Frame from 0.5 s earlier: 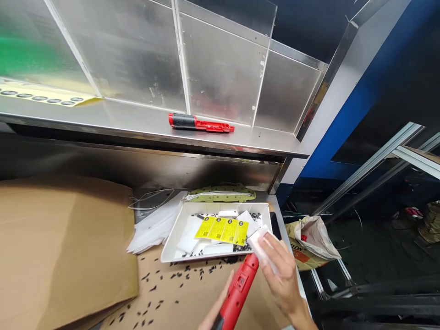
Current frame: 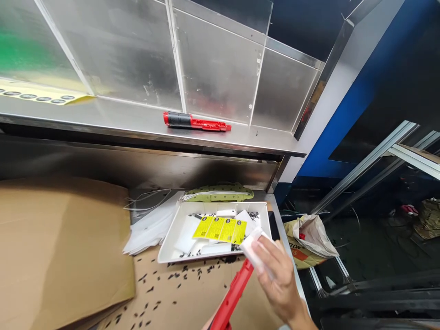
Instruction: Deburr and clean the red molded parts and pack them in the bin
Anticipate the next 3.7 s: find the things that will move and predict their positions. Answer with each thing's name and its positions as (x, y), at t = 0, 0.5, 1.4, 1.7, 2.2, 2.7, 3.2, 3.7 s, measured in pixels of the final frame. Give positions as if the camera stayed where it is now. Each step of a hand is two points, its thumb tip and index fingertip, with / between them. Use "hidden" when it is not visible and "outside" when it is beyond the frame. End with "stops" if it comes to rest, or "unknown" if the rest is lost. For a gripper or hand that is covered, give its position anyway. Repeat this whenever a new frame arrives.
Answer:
white cleaning sponge: (256, 249) (274, 249) (273, 284) (271, 280) (274, 294) (273, 283) (272, 288) (270, 287)
right hand: (253, 286)/(243, 261) (275, 267)/(267, 249) (276, 300)/(267, 285) (275, 298)/(266, 284) (276, 299)/(267, 284) (275, 298)/(267, 283) (271, 305)/(262, 291) (269, 304)/(261, 294)

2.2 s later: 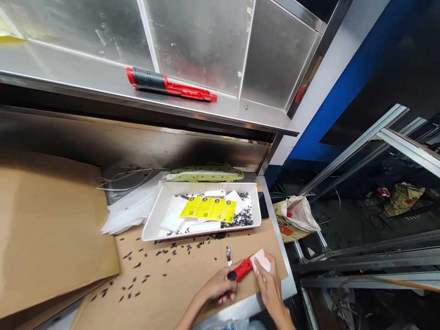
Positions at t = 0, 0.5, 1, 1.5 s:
white cleaning sponge: (261, 261) (260, 252) (258, 257) (256, 256)
right hand: (262, 264)/(254, 253) (261, 264)/(254, 252) (258, 270)/(249, 260) (255, 269)/(248, 262)

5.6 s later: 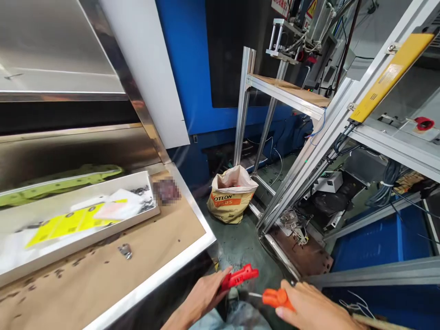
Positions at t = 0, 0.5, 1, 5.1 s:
red and black molded part: (235, 279) (242, 281) (237, 267) hidden
orange air blow gun: (276, 298) (298, 268) (286, 282) hidden
left hand: (226, 291)/(231, 272) (231, 285)/(236, 275) (243, 261)/(245, 260) outside
right hand: (284, 294)/(284, 287) (301, 289)/(302, 285) (295, 290)/(292, 276) unknown

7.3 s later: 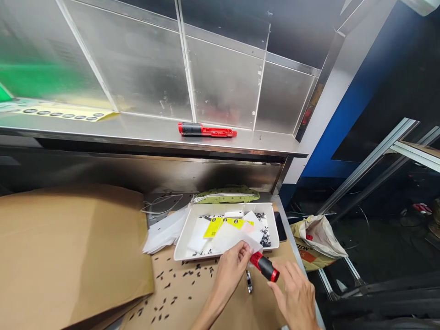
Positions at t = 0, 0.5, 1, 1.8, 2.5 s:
red and black molded part: (256, 258) (260, 254) (254, 269) (255, 277) (259, 274)
white foam sleeve: (232, 239) (251, 245) (246, 263) (256, 265) (256, 266)
left hand: (252, 248)/(249, 257) (251, 261)/(250, 269) (247, 256)/(254, 254) (248, 259)/(258, 263) (249, 258)/(258, 261)
right hand: (272, 278)/(272, 267) (275, 270)/(276, 263) (274, 272)/(271, 261) (273, 270)/(267, 284) (276, 274)/(275, 286)

